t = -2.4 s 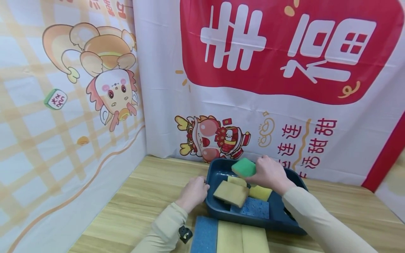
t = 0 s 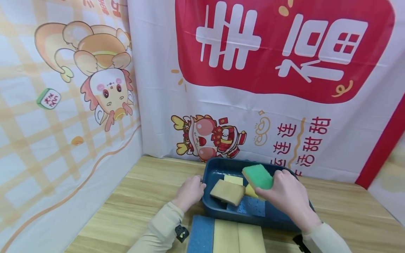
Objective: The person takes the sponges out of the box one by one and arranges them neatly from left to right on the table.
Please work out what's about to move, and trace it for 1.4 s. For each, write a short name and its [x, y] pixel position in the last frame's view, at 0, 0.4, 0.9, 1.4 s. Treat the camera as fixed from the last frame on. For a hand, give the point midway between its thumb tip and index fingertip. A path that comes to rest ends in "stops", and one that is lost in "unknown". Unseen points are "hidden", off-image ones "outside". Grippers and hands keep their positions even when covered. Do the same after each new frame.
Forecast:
green-topped sponge: [258, 176] [261, 180] [267, 187] [272, 194]
right hand: [262, 186] [265, 190] [271, 197] [276, 204]

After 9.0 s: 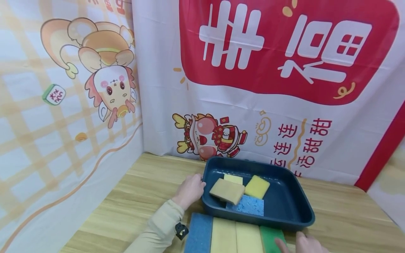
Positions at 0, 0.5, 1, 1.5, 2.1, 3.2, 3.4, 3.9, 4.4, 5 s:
right hand: [282, 244] [279, 227] [262, 195] [235, 183] [225, 190] [225, 196] [225, 196] [223, 196] stops

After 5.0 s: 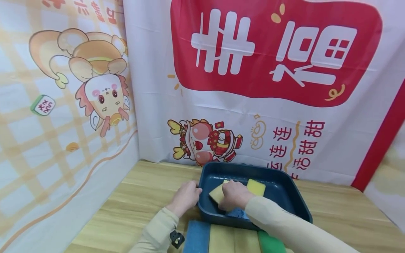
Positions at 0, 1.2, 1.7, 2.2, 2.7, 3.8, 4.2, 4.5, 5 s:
tan-yellow sponge: [223, 194] [224, 186] [228, 179] [231, 178] [236, 178] [247, 176] [252, 178] [256, 179] [261, 181]
right hand: [218, 202] [221, 194] [225, 189] [228, 188] [235, 191] [246, 190] [251, 191] [255, 193] [261, 195]

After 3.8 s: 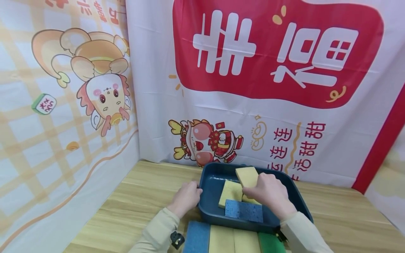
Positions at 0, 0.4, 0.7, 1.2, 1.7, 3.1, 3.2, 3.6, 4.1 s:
tan-yellow sponge: [247, 177] [252, 179] [256, 180] [262, 182] [269, 184] [283, 192] [283, 192] [283, 193] [284, 195]
right hand: [247, 191] [252, 192] [256, 194] [261, 196] [265, 198] [280, 209] [281, 209] [282, 211] [283, 215]

